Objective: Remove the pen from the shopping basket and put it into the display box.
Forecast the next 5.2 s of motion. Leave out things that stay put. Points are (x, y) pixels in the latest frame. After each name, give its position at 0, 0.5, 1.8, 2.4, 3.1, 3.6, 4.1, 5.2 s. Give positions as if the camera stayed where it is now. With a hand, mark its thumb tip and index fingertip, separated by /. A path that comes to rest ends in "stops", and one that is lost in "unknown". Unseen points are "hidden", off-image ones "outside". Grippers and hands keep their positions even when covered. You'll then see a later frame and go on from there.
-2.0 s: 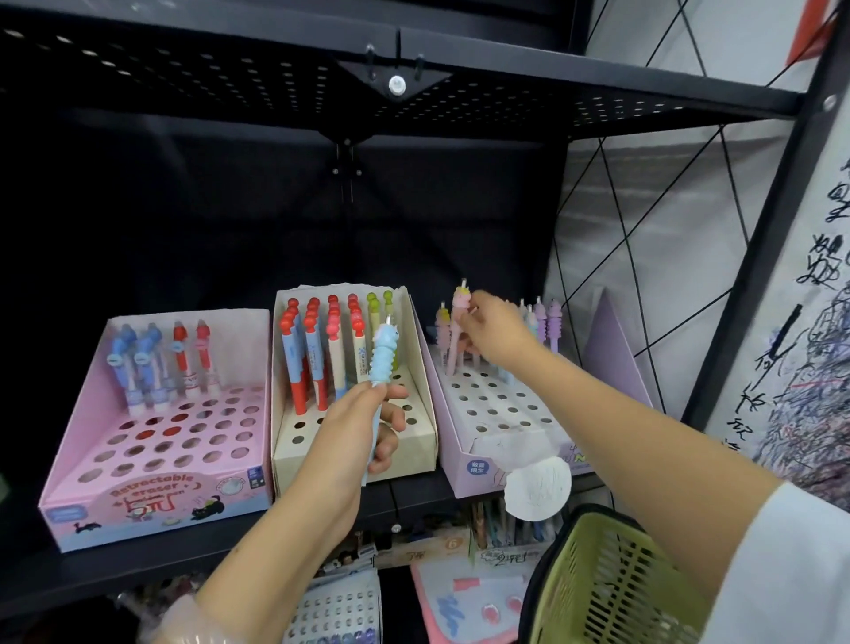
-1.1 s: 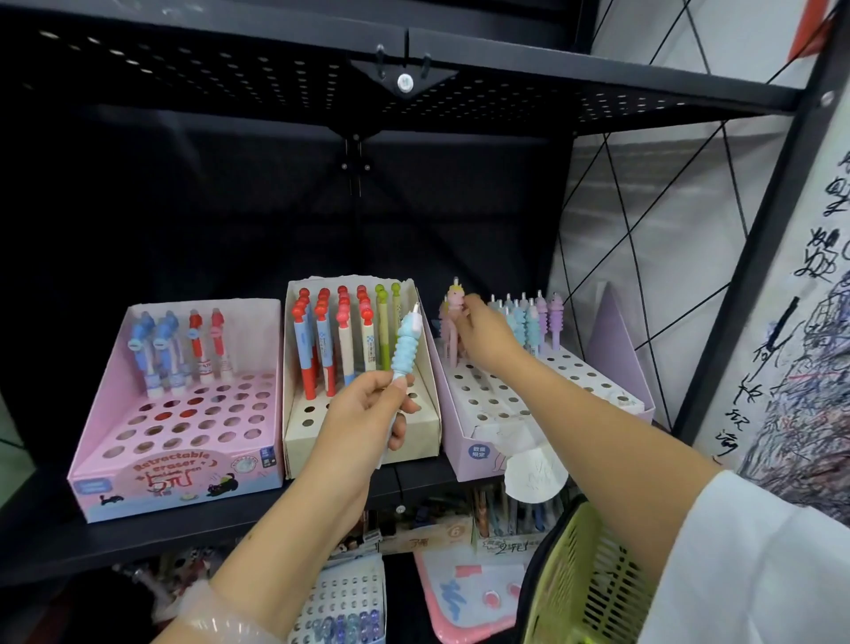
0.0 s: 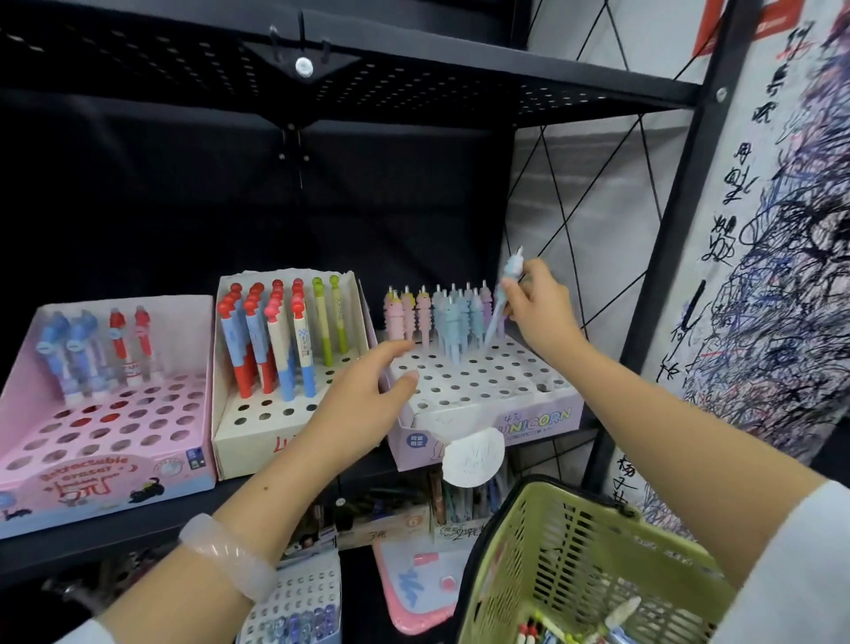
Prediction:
blue unicorn pen: (503, 295) (476, 312) (469, 328) stops
blue and red retractable eraser pen: hidden hidden hidden hidden hidden hidden (601, 574) (233, 387)
red and blue ball-top pen: hidden hidden outside outside outside outside (581, 637) (133, 528)
white and blue pen with red ball top: hidden hidden outside outside outside outside (595, 549) (59, 406)
white and blue pen with pink ball top: hidden hidden outside outside outside outside (576, 532) (118, 380)
left hand: (413, 365)/(418, 328) (407, 373)/(414, 340) (551, 629)/(556, 611) (528, 600)/(543, 593) (522, 590)/(546, 596) (519, 587)/(542, 595) (580, 606)/(533, 522) (180, 437)/(189, 450)
right hand: (503, 279)/(508, 284) (473, 297)/(478, 301) outside outside outside outside (560, 545)/(551, 537) (204, 363)/(192, 379)

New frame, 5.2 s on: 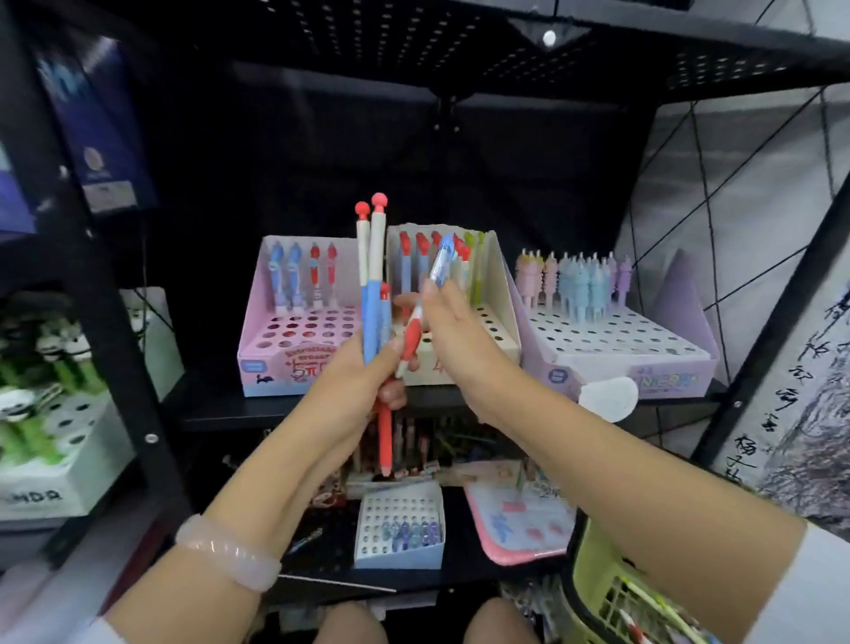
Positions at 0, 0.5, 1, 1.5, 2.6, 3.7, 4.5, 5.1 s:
blue and red retractable eraser pen: (425, 305) (317, 275) (291, 274) (277, 281) (295, 282) stops
red and blue ball-top pen: (385, 382) (279, 356) (230, 367) (225, 356) (404, 290) stops
white and blue pen with red ball top: (364, 283) (230, 269) (200, 282) (193, 267) (349, 267) (462, 273) (466, 296) (466, 296)
white and blue pen with pink ball top: (375, 279) (235, 263) (194, 281) (182, 271) (334, 270) (384, 276) (471, 238) (450, 296)
left hand: (404, 330)/(411, 340) (283, 304)/(301, 305) (237, 324)/(258, 331) (235, 316)/(258, 314) (353, 313)/(373, 332) (377, 320)/(390, 344) (415, 311)/(421, 291) (416, 348)/(419, 311)
right hand: (424, 277)/(401, 293) (330, 220)/(312, 229) (289, 240)/(291, 242) (261, 256)/(279, 257) (400, 277)/(411, 283) (456, 270)/(464, 282) (460, 234)/(456, 241) (459, 317)/(466, 329)

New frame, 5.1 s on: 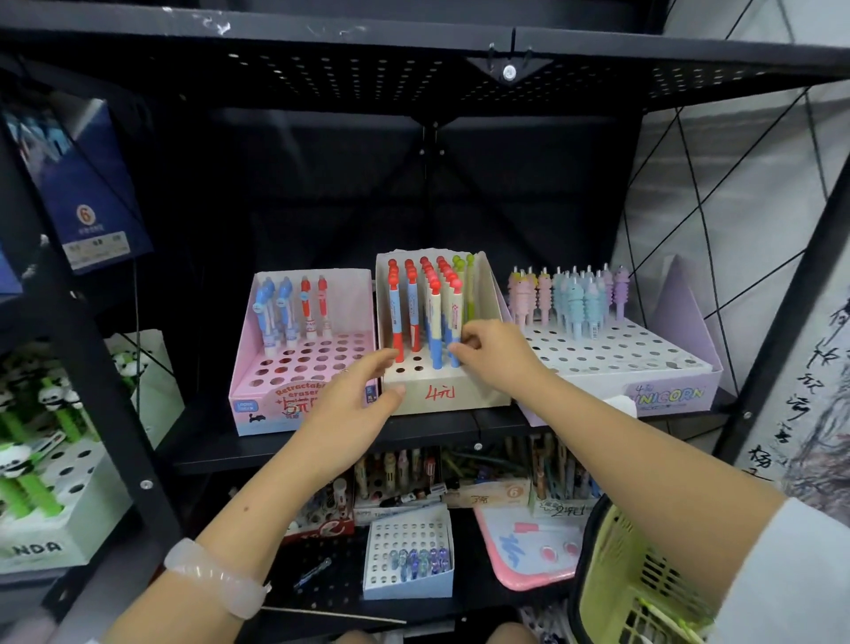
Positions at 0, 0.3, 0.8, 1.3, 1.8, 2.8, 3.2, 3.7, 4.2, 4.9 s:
pink unicorn pen: hidden hidden hidden hidden hidden (750, 456) (734, 402) (540, 363) (525, 363) (554, 281)
purple unicorn pen: hidden hidden hidden hidden hidden (747, 538) (703, 412) (511, 391) (510, 356) (487, 338)
blue unicorn pen: hidden hidden hidden hidden hidden (723, 606) (601, 521) (505, 428) (491, 403) (461, 376)
pink unicorn pen: hidden hidden hidden hidden hidden (725, 533) (606, 447) (482, 388) (464, 340) (450, 313)
left hand: (402, 380)/(405, 342) (494, 432)/(500, 400) (688, 585)/(691, 562) (699, 613)/(700, 601) (701, 609)/(706, 601) (759, 595)/(753, 560) (632, 495)/(626, 512) (536, 415)/(562, 403) (505, 372)/(529, 383) (477, 341)/(487, 346)
right hand: (449, 342)/(457, 354) (514, 369)/(506, 369) outside outside outside (711, 484)/(709, 469) (680, 414)/(664, 387) (523, 413)/(498, 382) (528, 342)/(499, 372) (560, 259)/(566, 267)

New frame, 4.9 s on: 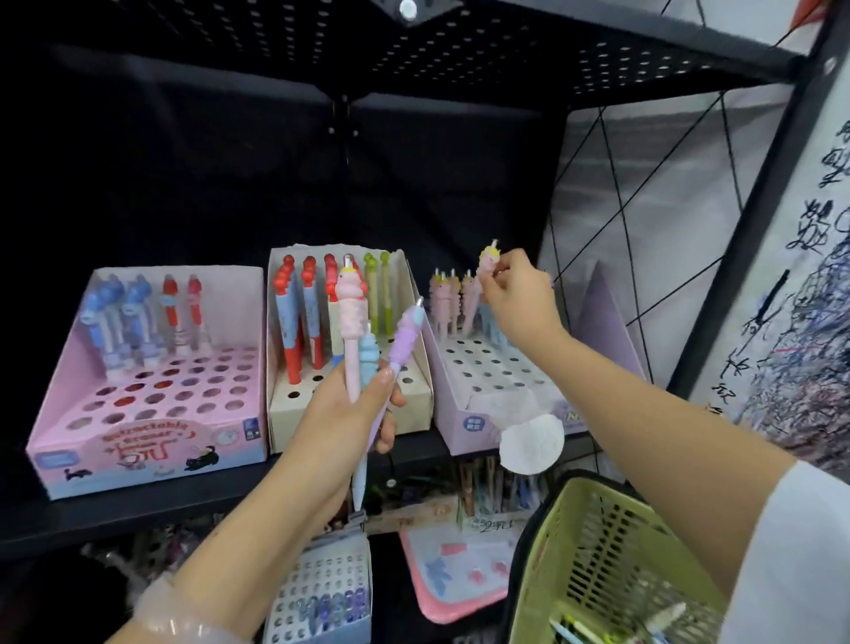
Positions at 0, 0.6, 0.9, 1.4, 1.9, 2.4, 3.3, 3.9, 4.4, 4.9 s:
pink unicorn pen: (479, 285) (468, 293) (466, 302) (481, 298) (481, 298) (481, 298) (481, 298) (481, 298) (481, 298) hidden
purple unicorn pen: (398, 356) (391, 362) (402, 353) (511, 309) (561, 278) (540, 303) (552, 307) hidden hidden hidden
blue unicorn pen: (365, 405) (361, 404) (373, 395) (460, 386) (459, 349) (451, 352) (559, 267) (553, 284) (537, 310) hidden
pink unicorn pen: (352, 325) (340, 330) (350, 324) (443, 310) (449, 287) (434, 295) (444, 318) (442, 322) (448, 312) (500, 262)
left hand: (386, 360)/(398, 366) (382, 365)/(394, 367) (393, 360)/(404, 371) (475, 342)/(487, 346) (465, 318)/(481, 318) (452, 319)/(461, 319) (448, 351)/(461, 360) (445, 333)/(459, 346) (439, 328)/(459, 337) (470, 324)/(473, 293)
right hand: (485, 262)/(492, 270) (473, 280)/(482, 284) (468, 292)/(477, 289) (523, 280)/(508, 301) (563, 262)/(561, 267) (540, 299)/(543, 306) (578, 230)/(570, 243) (555, 258)/(557, 256) (538, 315)/(542, 314) (508, 232)/(505, 239)

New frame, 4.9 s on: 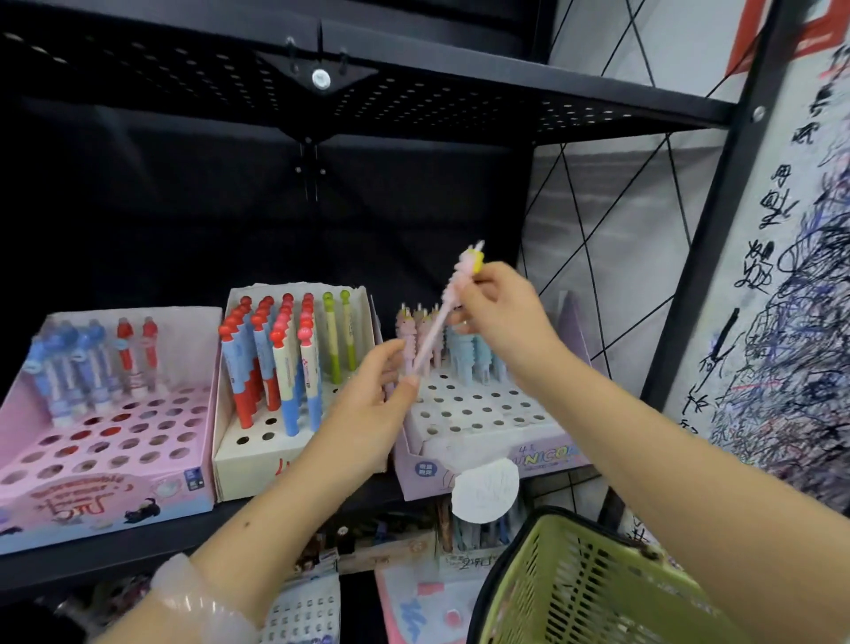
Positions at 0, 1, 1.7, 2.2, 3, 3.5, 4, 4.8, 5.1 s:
pink unicorn pen: (448, 305) (442, 330) (441, 343) stops
green ball-top pen: hidden hidden hidden hidden outside (574, 534) (629, 522) (407, 369) (332, 330)
blue and red retractable eraser pen: hidden hidden hidden hidden outside outside outside (408, 514) (282, 497)
blue and red retractable eraser pen: hidden hidden hidden hidden hidden outside outside (380, 605) (243, 609)
bunch of green, purple and blue pens: hidden hidden hidden hidden outside (607, 594) (620, 599) (367, 450) (243, 446)
left hand: (416, 369)/(421, 336) (342, 392)/(357, 362) (550, 578)/(572, 563) outside outside (645, 610)/(617, 573) (688, 624)/(670, 587) (395, 439)/(420, 463) (264, 439)/(299, 453)
right hand: (456, 275)/(454, 282) (440, 318)/(453, 294) (568, 473)/(549, 463) outside outside (580, 601)/(573, 581) (649, 614)/(628, 555) (442, 346)/(428, 362) (340, 263)/(338, 292)

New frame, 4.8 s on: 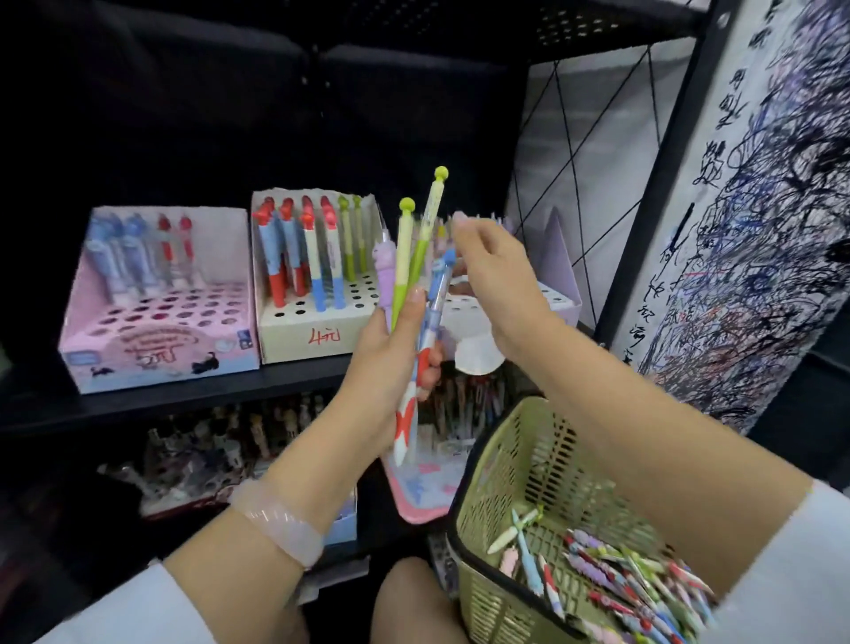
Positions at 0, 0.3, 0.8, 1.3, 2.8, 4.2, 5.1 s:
green ball-top pen: (426, 228) (361, 209) (375, 216) (367, 238) (330, 215) stops
blue and red retractable eraser pen: (428, 339) (331, 328) (236, 290) (242, 280) (169, 213) hidden hidden
blue and red retractable eraser pen: (409, 398) (308, 402) (217, 359) (226, 356) (60, 339) (123, 288) (116, 263)
bunch of green, purple and blue pens: (396, 292) (298, 290) (195, 262) (200, 259) outside (68, 263) outside
left hand: (418, 281)/(436, 304) (316, 281)/(340, 300) (246, 274)/(239, 289) (248, 270)/(244, 285) (34, 225)/(48, 257) (99, 252)/(124, 269) outside/(31, 298)
right hand: (453, 216)/(440, 233) (367, 148)/(363, 177) (373, 169)/(385, 191) (364, 221)/(374, 231) (169, 167)/(173, 165) (134, 214)/(111, 227) (80, 246)/(115, 234)

